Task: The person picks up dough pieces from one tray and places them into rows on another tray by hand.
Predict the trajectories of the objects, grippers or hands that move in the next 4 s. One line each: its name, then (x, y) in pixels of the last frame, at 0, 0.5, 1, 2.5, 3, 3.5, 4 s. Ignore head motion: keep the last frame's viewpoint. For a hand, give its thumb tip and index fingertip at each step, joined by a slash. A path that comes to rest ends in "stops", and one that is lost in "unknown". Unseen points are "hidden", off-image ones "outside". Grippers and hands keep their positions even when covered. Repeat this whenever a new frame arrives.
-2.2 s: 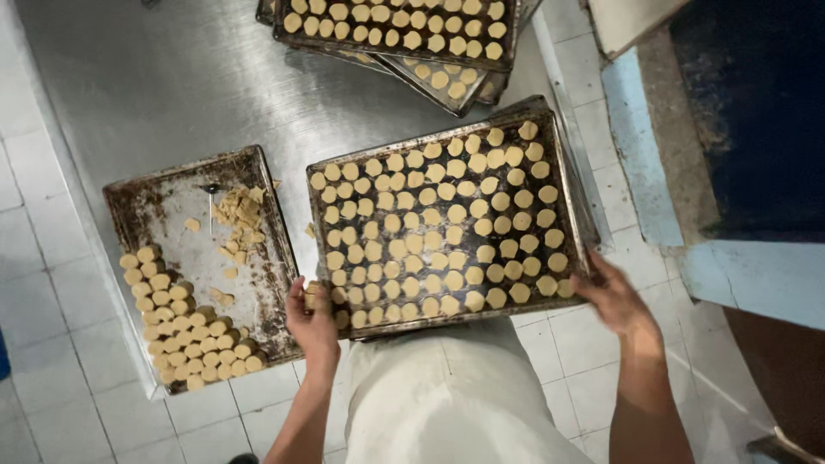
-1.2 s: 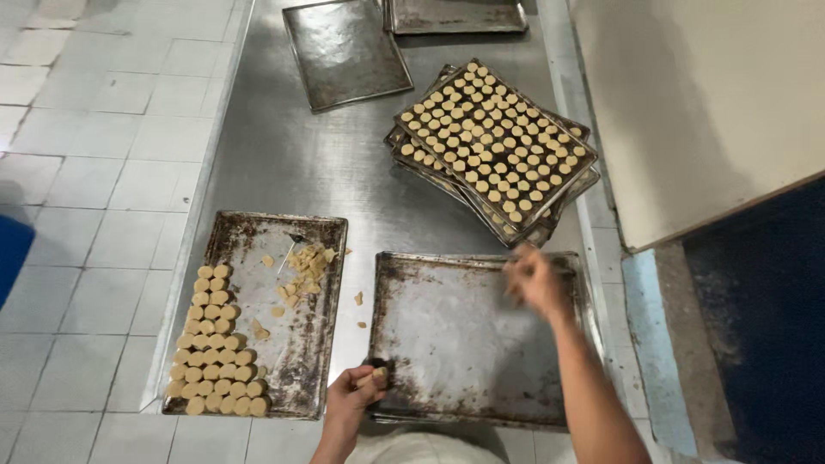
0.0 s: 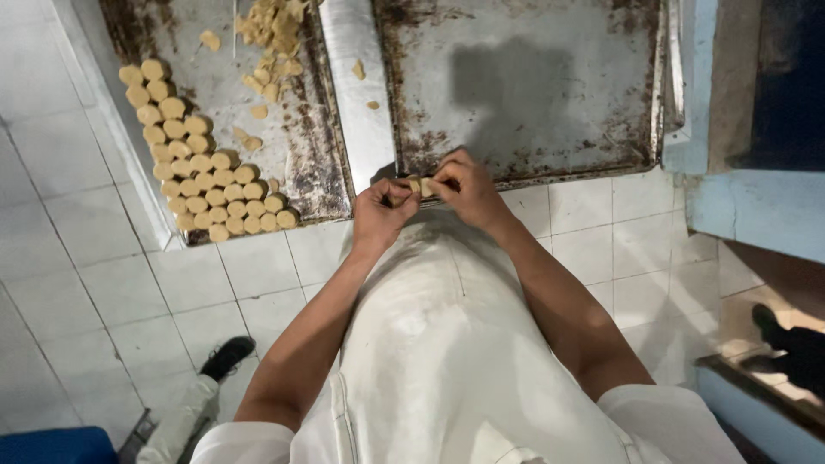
stack of dough rounds: (416, 187) (419, 175) (415, 164) (455, 143) (477, 148) (500, 143) (511, 143)
left hand: (416, 200)/(409, 200) (421, 186)/(417, 186) (410, 167)/(414, 165) (457, 156)/(460, 136) (476, 162)/(481, 144) (493, 155)/(499, 133) (506, 152)/(512, 134)
right hand: (429, 184)/(437, 182) (432, 177)/(440, 171) (431, 157)/(436, 155) (479, 155)/(490, 152) (489, 157)/(498, 154) (512, 154)/(517, 149) (522, 153)/(528, 148)

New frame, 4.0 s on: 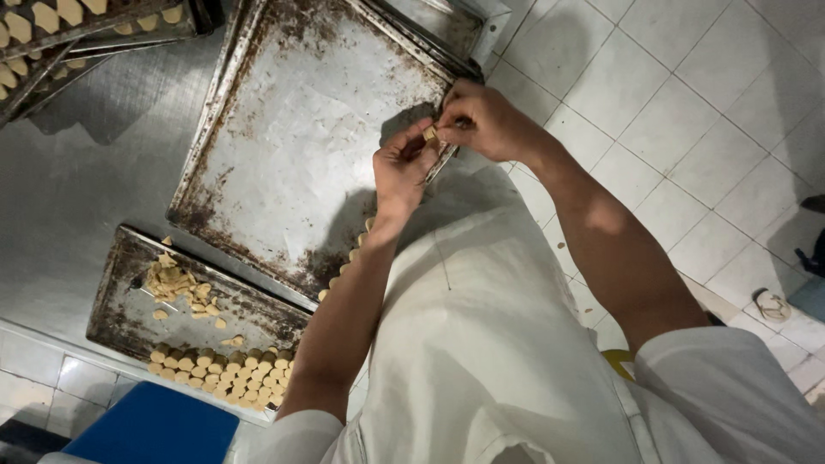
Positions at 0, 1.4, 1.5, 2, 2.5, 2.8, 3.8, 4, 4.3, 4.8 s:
stack of dough rounds: (431, 134) (409, 135) (409, 134) (415, 125) hidden hidden hidden hidden hidden hidden
stack of dough rounds: hidden hidden hidden hidden hidden (295, 342) (292, 349) (301, 338) (291, 342) (285, 316)
left hand: (435, 142)/(430, 121) (414, 146)/(413, 144) (413, 147)/(413, 144) (419, 138)/(417, 121) (407, 148)/(399, 130) (410, 143)/(398, 128) (362, 304)/(351, 293) (360, 302)/(345, 301) (353, 302)/(347, 294) (359, 259)/(337, 245)
right hand: (440, 138)/(446, 126) (431, 125)/(444, 109) (417, 146)/(425, 135) (460, 108)/(468, 96) (422, 112)/(424, 96) (414, 107)/(416, 97) (404, 153)/(398, 142) (401, 167)/(394, 157) (407, 172)/(402, 160) (337, 203)/(307, 200)

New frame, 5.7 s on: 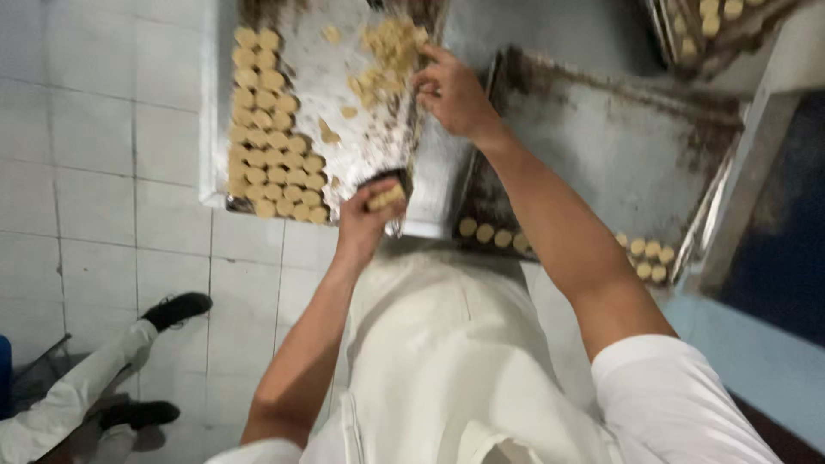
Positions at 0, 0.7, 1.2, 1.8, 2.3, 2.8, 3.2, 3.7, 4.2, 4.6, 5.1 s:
stack of dough rounds: (385, 197) (439, 205) (423, 199) (440, 199) (468, 200) (490, 202) (505, 202) (537, 204) (523, 197) (426, 173) (423, 180)
left hand: (402, 204)/(396, 186) (434, 215)/(434, 196) (423, 209)/(425, 191) (436, 213)/(441, 195) (444, 212)/(449, 197) (461, 213)/(469, 195) (469, 208)/(462, 200) (481, 207)/(474, 204) (479, 207)/(476, 207) (404, 181)/(409, 178) (429, 190)/(429, 183)
right hand: (419, 93)/(419, 84) (444, 213)/(446, 212) (434, 203)/(438, 200) (454, 204)/(463, 205) (459, 210)/(463, 209) (477, 207)/(489, 207) (492, 205)/(502, 207) (496, 209)/(499, 207) (494, 202)/(499, 201) (434, 178)/(448, 177) (440, 185)/(450, 189)

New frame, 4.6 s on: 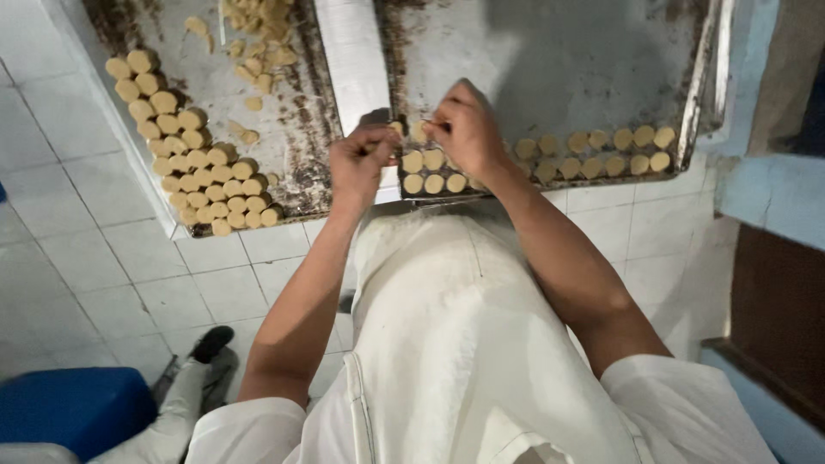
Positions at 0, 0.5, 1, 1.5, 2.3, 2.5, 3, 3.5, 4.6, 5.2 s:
stack of dough rounds: (392, 131) (400, 143) (386, 143) (416, 143) (445, 130) (447, 128) (447, 130) (460, 114) (490, 112) (511, 104)
left hand: (391, 141)/(396, 137) (418, 145)/(417, 136) (397, 157)/(397, 125) (417, 156)/(415, 133) (449, 142)/(450, 119) (452, 140)/(453, 119) (445, 127)/(448, 127) (461, 122)/(462, 118) (493, 123)/(499, 102) (510, 117)/(518, 96)
right hand: (422, 129)/(437, 123) (430, 135)/(444, 136) (427, 132)/(445, 131) (447, 146)/(457, 141) (462, 140)/(471, 134) (484, 130)/(492, 129) (482, 121)/(491, 122) (482, 123)/(498, 126) (505, 126)/(508, 121) (546, 106)/(562, 106)

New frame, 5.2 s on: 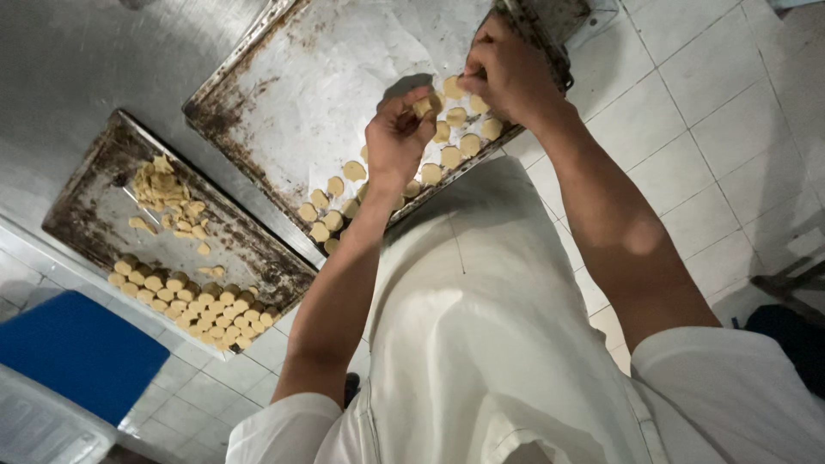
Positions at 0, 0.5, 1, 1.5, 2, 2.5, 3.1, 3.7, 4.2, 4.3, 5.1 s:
stack of dough rounds: (425, 106) (433, 100) (448, 89) (444, 80) (435, 81) (424, 82) hidden hidden hidden hidden hidden
stack of dough rounds: hidden hidden hidden hidden hidden hidden hidden hidden (321, 266) (311, 244) (363, 187)
left hand: (431, 117)/(427, 95) (438, 113)/(433, 87) (454, 102)/(454, 80) (447, 95)/(437, 89) (438, 96)/(432, 95) (427, 99)/(420, 93) (400, 136)/(392, 118) (316, 261)/(306, 251) (328, 267)/(309, 254) (328, 248)/(305, 233) (376, 187)/(364, 171)
right hand: (453, 89)/(468, 77) (446, 102)/(459, 94) (458, 90)/(468, 83) (455, 89)/(460, 78) (444, 85)/(451, 72) (448, 76)/(461, 62) (490, 71)/(489, 56) (429, 112)/(422, 98) (431, 117)/(426, 102) (420, 110)/(419, 100) (385, 171)/(397, 163)

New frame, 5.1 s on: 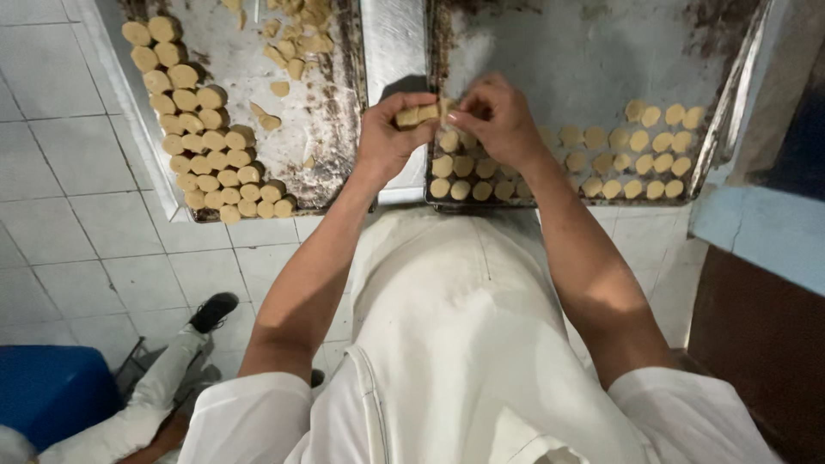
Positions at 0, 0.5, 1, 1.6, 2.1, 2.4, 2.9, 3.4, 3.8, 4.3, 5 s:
stack of dough rounds: (418, 116) (428, 119) (438, 110) (473, 109) (523, 98) (537, 99) (561, 98) (447, 111) (437, 106) (433, 89) (399, 85)
left hand: (434, 125)/(432, 101) (445, 130)/(445, 103) (453, 124)/(455, 100) (487, 122)/(490, 99) (531, 117)/(541, 91) (546, 114)/(557, 90) (563, 118)/(577, 94) (462, 119)/(465, 90) (451, 118)/(454, 87) (441, 107)/(449, 68) (407, 95)/(409, 62)
right hand: (452, 117)/(466, 117) (454, 124)/(468, 120) (460, 120)/(469, 110) (501, 110)/(522, 110) (551, 100)/(563, 97) (558, 108)/(577, 101) (582, 111)/(592, 103) (500, 79)/(507, 81) (460, 107)/(462, 104) (485, 85)/(494, 90) (434, 89)/(442, 75)

